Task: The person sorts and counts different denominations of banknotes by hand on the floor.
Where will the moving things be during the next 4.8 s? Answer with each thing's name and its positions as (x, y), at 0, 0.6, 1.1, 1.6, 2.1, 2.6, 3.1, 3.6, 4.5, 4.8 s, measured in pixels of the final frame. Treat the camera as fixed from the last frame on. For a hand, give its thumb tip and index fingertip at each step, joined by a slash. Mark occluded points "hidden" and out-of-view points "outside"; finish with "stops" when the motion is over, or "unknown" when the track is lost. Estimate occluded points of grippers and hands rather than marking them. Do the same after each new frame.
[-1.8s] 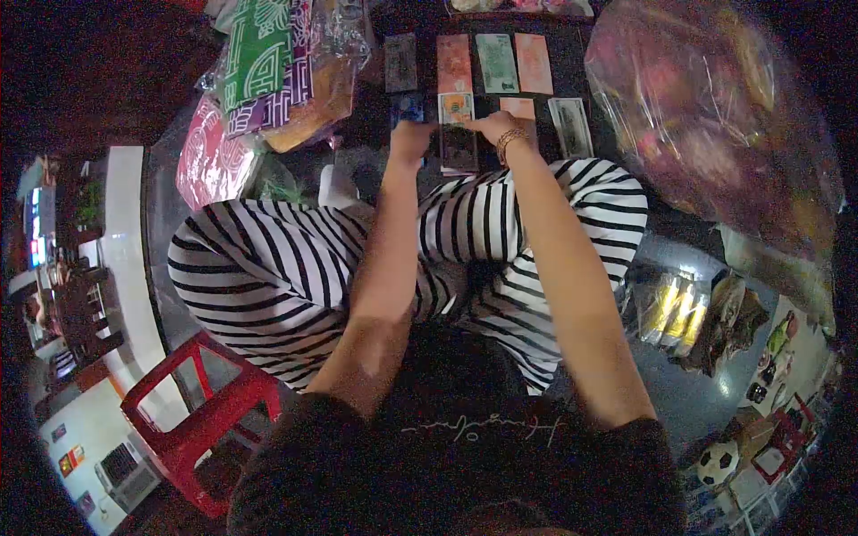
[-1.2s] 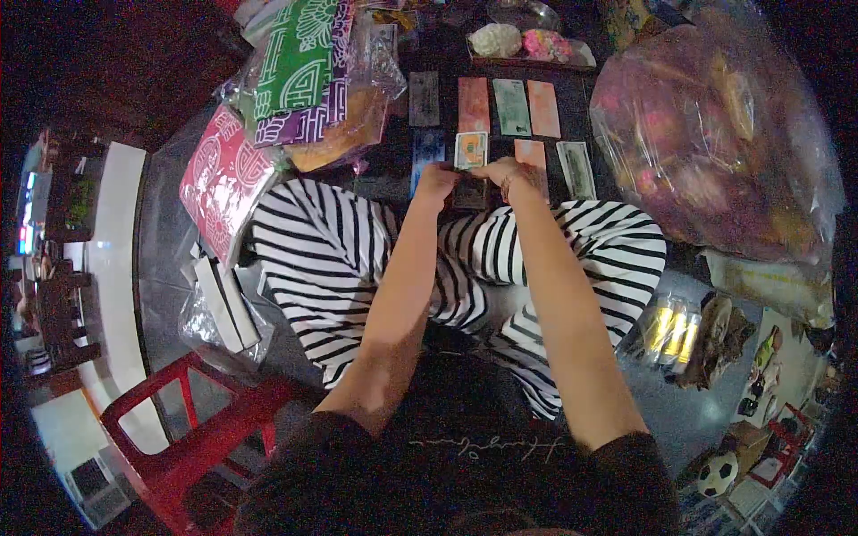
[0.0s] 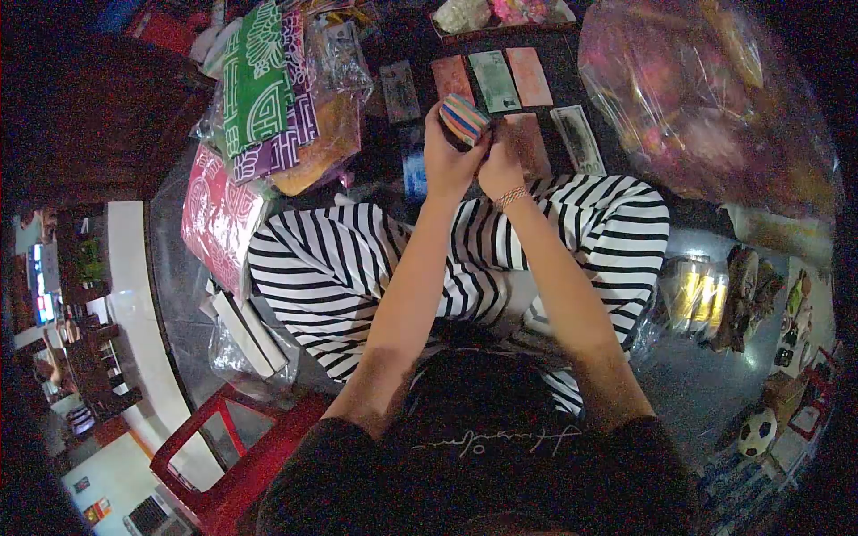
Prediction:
stack of mixed colorful banknotes: (464, 121) (425, 130) (427, 125) (427, 127) (426, 125) (422, 124) (429, 124) (433, 125) stops
left hand: (487, 134)/(442, 103) (408, 114)/(391, 112) (399, 115)/(382, 116) (401, 114)/(390, 121) (401, 115)/(391, 122) (396, 113)/(391, 124) (401, 113)/(395, 120) (406, 114)/(401, 115) (409, 113)/(403, 114) (411, 113)/(412, 111)
right hand: (482, 149)/(489, 123) (456, 151)/(470, 118) (441, 159)/(476, 105) (445, 154)/(490, 101) (448, 157)/(483, 101) (478, 135)/(481, 122) (483, 128)/(486, 120) (485, 128)/(486, 121) (476, 137)/(475, 123) (465, 145)/(466, 131)

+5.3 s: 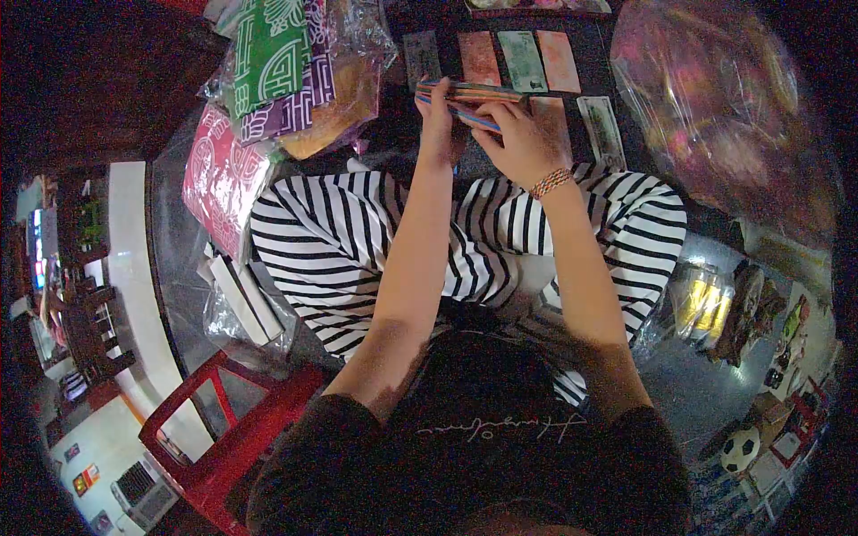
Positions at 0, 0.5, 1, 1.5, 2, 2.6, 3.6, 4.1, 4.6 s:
stack of mixed colorful banknotes: (468, 102) (470, 103) (472, 105) (475, 102) (475, 103) (479, 104) (479, 104) (481, 116) (474, 120)
left hand: (444, 83)/(438, 80) (446, 84)/(442, 81) (448, 84)/(445, 82) (450, 83)/(447, 81) (444, 81)/(457, 83) (454, 82)/(454, 79) (450, 84)/(466, 88) (424, 86)/(453, 85) (417, 78)/(454, 72)
right hand: (479, 131)/(482, 110) (470, 136)/(468, 108) (473, 132)/(468, 110) (473, 137)/(467, 110) (472, 142)/(464, 112) (465, 147)/(461, 106) (463, 149)/(463, 111) (529, 106)/(516, 93) (527, 120)/(508, 110)

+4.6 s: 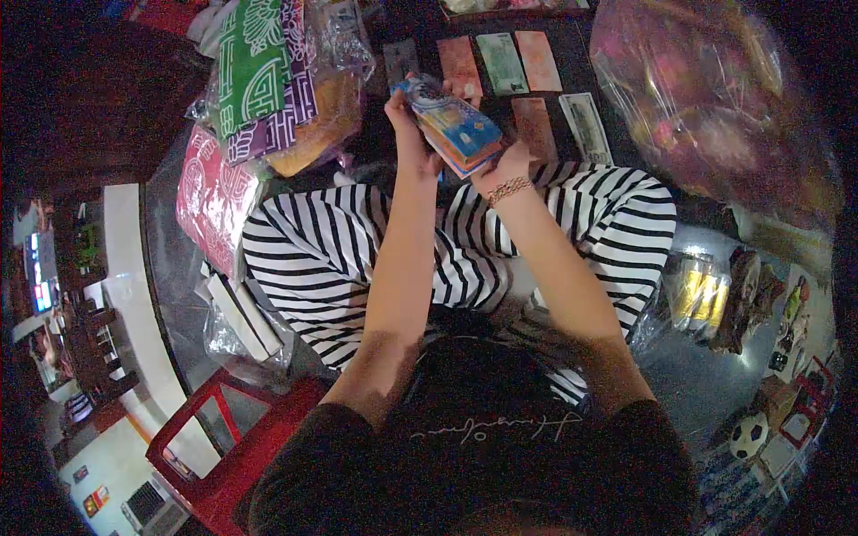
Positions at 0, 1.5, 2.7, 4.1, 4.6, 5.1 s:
stack of mixed colorful banknotes: (454, 127) (451, 104) (456, 99) (463, 102) (440, 110) (437, 110)
left hand: (394, 89)/(431, 80) (449, 88)/(414, 76) (501, 111)/(433, 81) (497, 110)/(454, 86) (404, 91)/(420, 89) (387, 99)/(410, 94)
right hand: (508, 123)/(488, 114) (473, 132)/(474, 105) (492, 122)/(486, 102) (487, 131)/(483, 114) (471, 133)/(485, 101) (468, 126)/(480, 97)

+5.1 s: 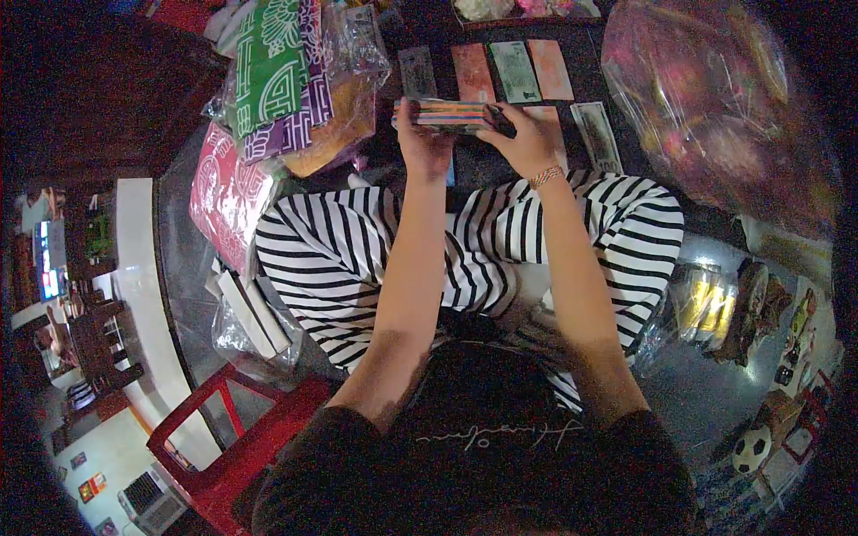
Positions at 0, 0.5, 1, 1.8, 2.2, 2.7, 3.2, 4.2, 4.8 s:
stack of mixed colorful banknotes: (450, 117) (456, 125) (456, 131) (445, 128) (443, 127) (441, 123) (447, 114) (442, 124) (471, 119)
left hand: (402, 104)/(425, 100) (398, 103)/(422, 98) (405, 101)/(427, 99) (403, 110)/(425, 104) (403, 111)/(425, 104) (401, 109)/(422, 102) (396, 103)/(429, 93) (427, 107)/(422, 106) (429, 96)/(437, 91)
right hand: (481, 132)/(493, 105) (478, 150)/(485, 114) (470, 162)/(470, 118) (450, 160)/(476, 99) (464, 153)/(477, 96) (461, 144)/(472, 96) (470, 128)/(481, 104) (468, 142)/(470, 117) (481, 130)/(497, 114)

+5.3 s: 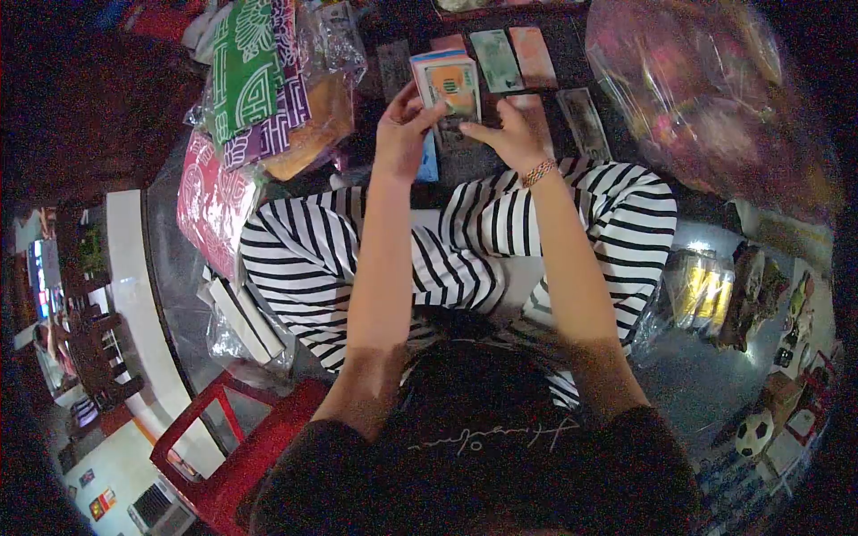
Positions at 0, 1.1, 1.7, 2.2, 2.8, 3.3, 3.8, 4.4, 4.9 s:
stack of mixed colorful banknotes: (449, 96) (463, 103) (464, 111) (462, 106) (454, 122) (448, 100) (456, 107) stops
left hand: (441, 109)/(422, 85) (460, 125)/(448, 97) (456, 128)/(445, 91) (454, 129)/(433, 83) (444, 145)/(436, 104) (440, 121)/(432, 108) (436, 102)/(422, 84) (425, 104)/(435, 86) (431, 104)/(439, 87)
right hand: (462, 129)/(476, 103) (481, 137)/(486, 104) (482, 136)/(479, 98) (483, 125)/(482, 104) (479, 134)/(477, 98) (468, 106)/(466, 90) (465, 127)/(488, 90) (462, 124)/(469, 94) (473, 124)/(471, 99)

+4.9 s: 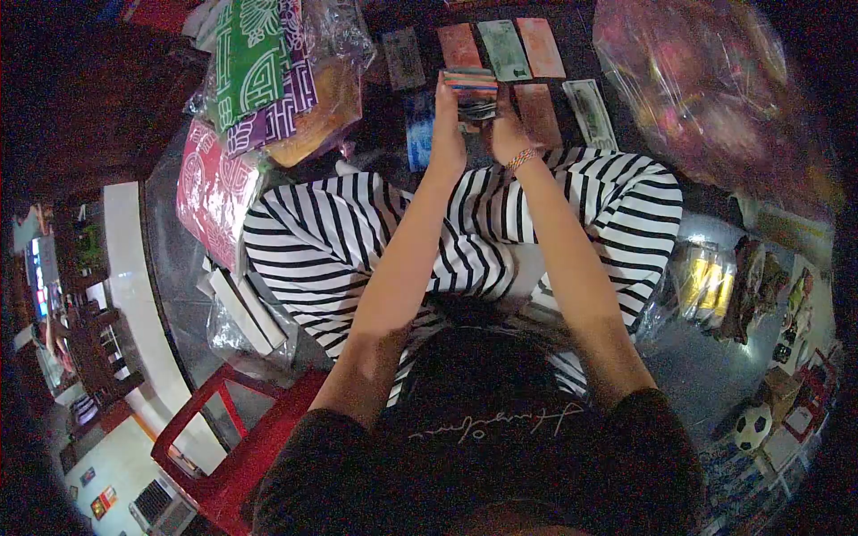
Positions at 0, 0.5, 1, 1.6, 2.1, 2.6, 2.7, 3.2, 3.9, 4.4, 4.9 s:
stack of mixed colorful banknotes: (471, 96) (472, 86) (497, 91) (497, 91) (494, 90) (478, 74) (470, 74) (437, 86) (459, 93) stops
left hand: (442, 89)/(449, 73) (435, 86)/(451, 73) (464, 92)/(485, 98) (468, 93)/(484, 88) (483, 106)/(476, 100) (483, 109)/(443, 69) (482, 104)/(441, 66) (477, 94)/(407, 70) (496, 107)/(425, 66) stops
right hand: (482, 111)/(481, 86) (479, 100)/(489, 76) (507, 79)/(498, 76) (502, 80)/(495, 76) (495, 82)/(489, 80) (476, 96)/(498, 79) (478, 101)/(495, 79) (472, 116)/(476, 81) (481, 115)/(479, 93) (491, 116)/(488, 96) (492, 114)/(484, 95)

